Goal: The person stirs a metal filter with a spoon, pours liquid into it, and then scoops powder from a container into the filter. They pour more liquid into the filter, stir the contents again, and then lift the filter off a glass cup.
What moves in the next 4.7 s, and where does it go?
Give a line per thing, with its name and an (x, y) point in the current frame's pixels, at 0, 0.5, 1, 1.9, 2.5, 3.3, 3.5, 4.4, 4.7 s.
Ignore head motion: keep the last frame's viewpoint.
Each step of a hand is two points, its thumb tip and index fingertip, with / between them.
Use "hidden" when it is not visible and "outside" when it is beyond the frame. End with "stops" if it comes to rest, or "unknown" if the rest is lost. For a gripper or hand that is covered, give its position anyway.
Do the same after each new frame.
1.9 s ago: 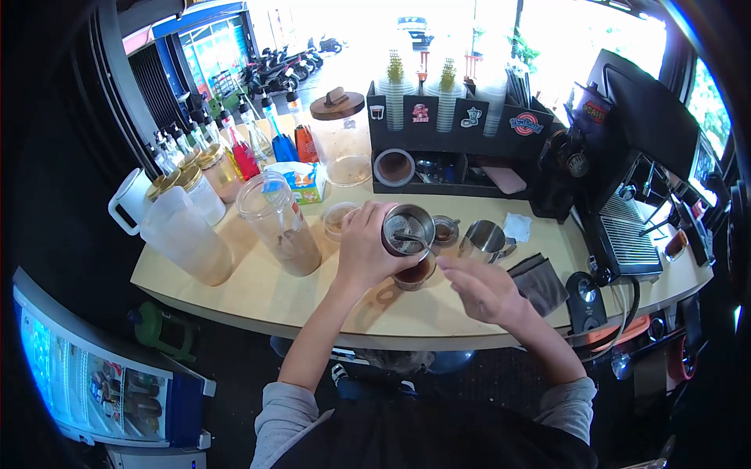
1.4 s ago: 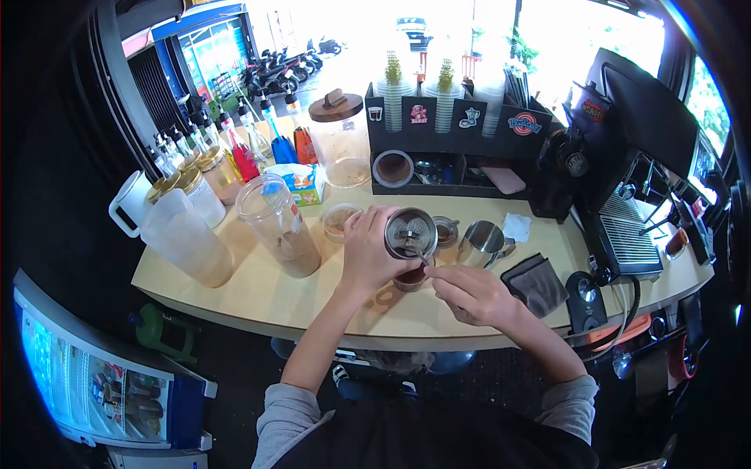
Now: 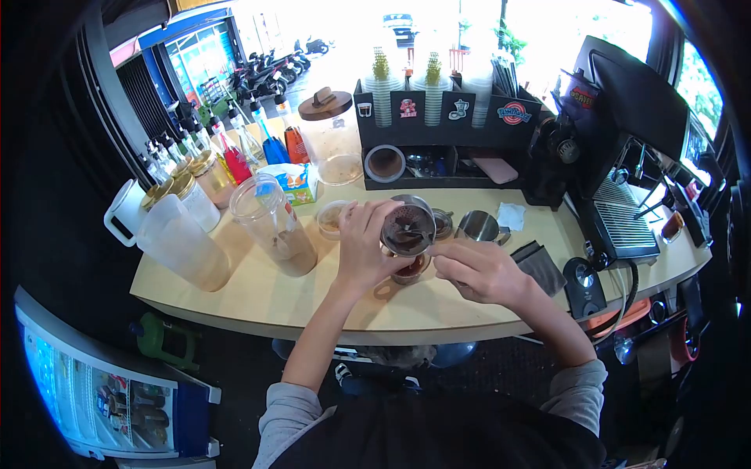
metal spoon: (422, 245) (413, 245) (425, 256) (439, 267) stops
stainless steel pitcher: (476, 230) (476, 230) (476, 230) (476, 230) (478, 238) (440, 199) (425, 197) (422, 190) (430, 191)
left hand: (413, 251)/(399, 202) (410, 250)/(392, 201) (409, 238)/(395, 183) (412, 247)/(391, 200) stops
right hand: (442, 269)/(440, 263) (436, 261)/(429, 252) (483, 241)/(472, 228) (478, 262)/(467, 249) (501, 231)/(499, 234) (455, 181)/(471, 175) (433, 182)/(450, 171) (427, 177)/(439, 164) (435, 177)/(448, 164)

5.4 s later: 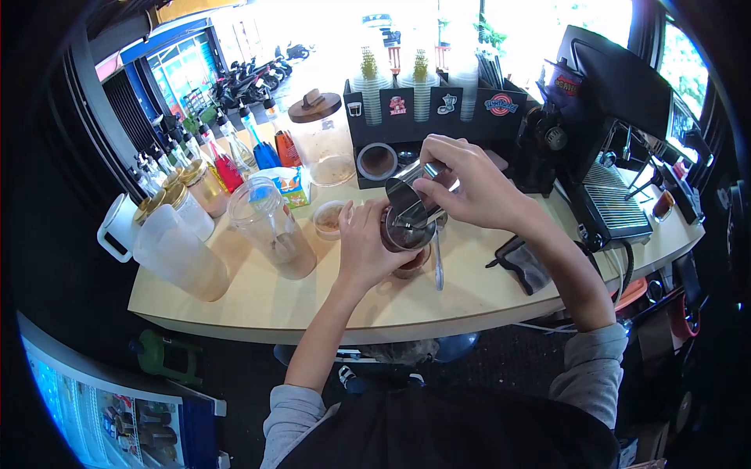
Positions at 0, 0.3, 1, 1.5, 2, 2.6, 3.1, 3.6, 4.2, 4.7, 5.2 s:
metal coffee filter: (405, 229) (402, 226) (400, 224) (395, 213) (394, 206) (395, 216) (398, 233) (402, 240) (404, 247) stops
stainless steel pitcher: (418, 192) (424, 192) (440, 186) (475, 189) (481, 221) (476, 224) (476, 224) (476, 224) (469, 217) stops
left hand: (419, 248)/(391, 199) (412, 245)/(390, 198) (410, 245)/(387, 200) (407, 234)/(380, 188) (405, 224)/(376, 181) (407, 232)/(380, 192) (412, 248)/(381, 208) (417, 255)/(388, 216) (262, 248)/(228, 231) (288, 268)/(279, 218) (287, 273)/(274, 221)
right hand: (418, 180)/(432, 168) (429, 187)/(440, 169) (442, 176)/(457, 164) (492, 170)/(502, 177) (503, 203)/(506, 210) (501, 214)/(498, 217) (497, 221)/(498, 212) (495, 222)/(497, 213) (385, 193)/(379, 174) (257, 214)/(257, 217) (283, 243)/(288, 238)

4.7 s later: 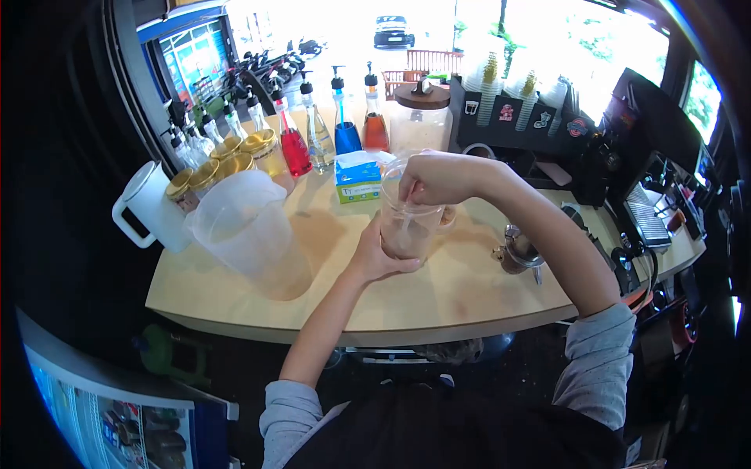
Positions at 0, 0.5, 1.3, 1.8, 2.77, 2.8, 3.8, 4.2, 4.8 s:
tall clear powder container: (411, 213) (421, 224) (424, 223) (425, 224) (418, 218) (418, 218) (401, 208) (395, 204) (397, 201)
white plastic spoon: (402, 219) hidden hidden hidden (413, 216) (415, 214) (518, 178) (557, 209) (558, 214)
left hand: (419, 260)/(403, 205) (420, 267)/(403, 208) (420, 269)/(402, 210) (420, 269)/(402, 209) (420, 266)/(400, 209) (420, 266)/(400, 209) (427, 252)/(397, 210) (428, 242)/(389, 210) (431, 243)/(401, 209)
right hand: (418, 196)/(406, 200) (419, 233)/(419, 228) (425, 229)/(425, 224) (422, 235)/(421, 227) (434, 200)/(426, 200) (435, 197)/(426, 197) (545, 180)/(535, 179) (574, 213)/(567, 208) (573, 221)/(568, 213)

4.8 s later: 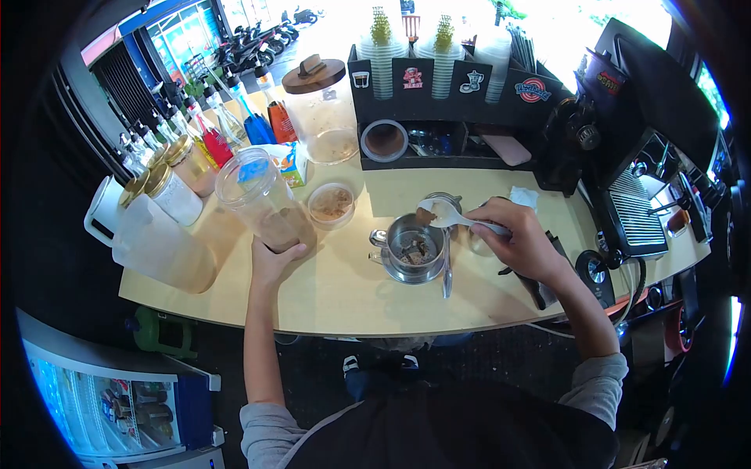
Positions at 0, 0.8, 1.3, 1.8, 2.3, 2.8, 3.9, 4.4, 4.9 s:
stainless steel pitcher: (482, 240) (482, 240) (482, 240) (482, 240) (482, 240) (482, 240) (469, 214) (445, 208) (437, 212)
white plastic spoon: (452, 217) (447, 245) (403, 224) (241, 181) hidden hidden hidden hidden hidden
left hand: (305, 244)/(278, 208) (303, 243)/(277, 208) (303, 243)/(262, 210) (302, 243)/(256, 209) (281, 249)/(238, 233) (412, 269)/(405, 202) (415, 274)/(412, 223) stops
right hand: (478, 228)/(469, 216) (475, 259)/(468, 243) (435, 232)/(424, 221) (253, 159)/(251, 158) (312, 160)/(308, 140) (533, 224)/(536, 213) (487, 194)/(498, 185) (453, 198)/(464, 182) (446, 202)/(451, 185)

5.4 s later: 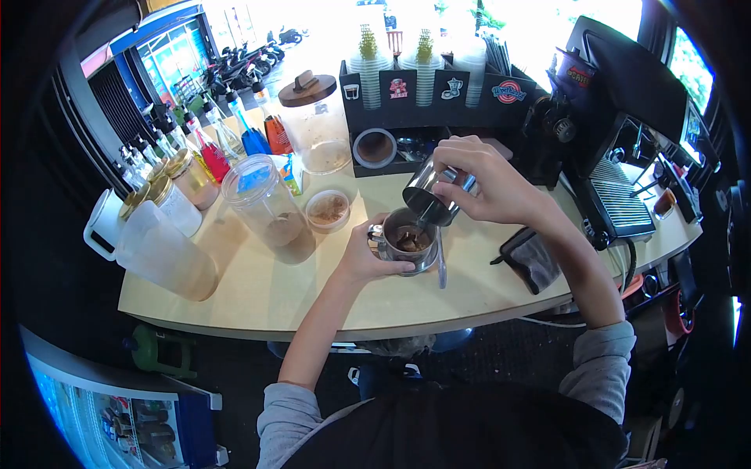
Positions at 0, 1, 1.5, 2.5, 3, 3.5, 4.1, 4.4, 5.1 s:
stainless steel pitcher: (437, 191) (433, 189) (465, 175) (242, 276) stops
left hand: (414, 265)/(405, 218) (413, 265)/(405, 215) (348, 210)/(353, 211) (116, 251)/(134, 226) (114, 225)/(132, 206) (137, 232)/(144, 210) (143, 237)/(146, 212) stops
right hand: (440, 186)/(446, 172) (438, 180)/(442, 168) (483, 148)/(498, 154) (244, 259)/(254, 266) (249, 258)/(261, 265) (245, 259)/(256, 265) stops

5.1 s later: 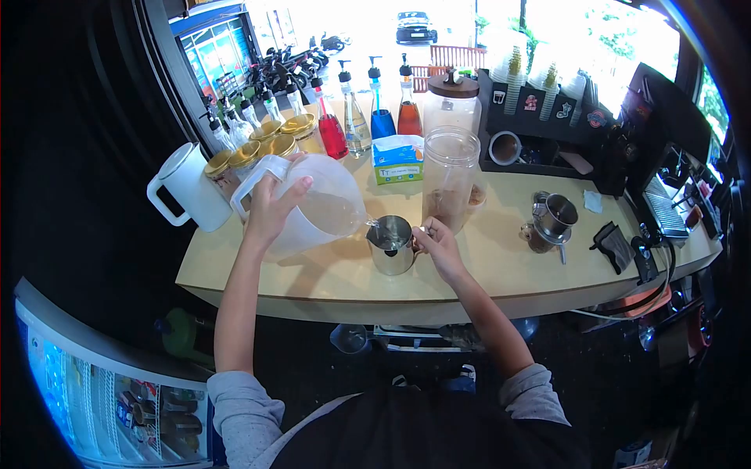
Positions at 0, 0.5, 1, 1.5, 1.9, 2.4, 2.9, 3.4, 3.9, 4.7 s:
stainless steel pitcher: (391, 244) (391, 245) (391, 244) (390, 245) (391, 244) (392, 245) (392, 244) (391, 245) (416, 252) (612, 224)
left hand: (308, 176)/(301, 153) (307, 175)/(301, 152) (306, 175)/(300, 152) (306, 176)/(299, 154) (306, 176)/(299, 152) (280, 159)/(284, 142) (258, 167)/(269, 149) (231, 177)/(255, 163) (301, 244)/(289, 231) (551, 218)/(535, 181)
right hand: (414, 225)/(419, 232) (414, 226)/(420, 232) (414, 225)/(419, 232) (414, 226)/(420, 233) (414, 225)/(421, 233) (414, 225)/(422, 233) (415, 225)/(420, 233) (413, 226)/(417, 233) (440, 229)/(448, 239) (630, 211)/(635, 216)

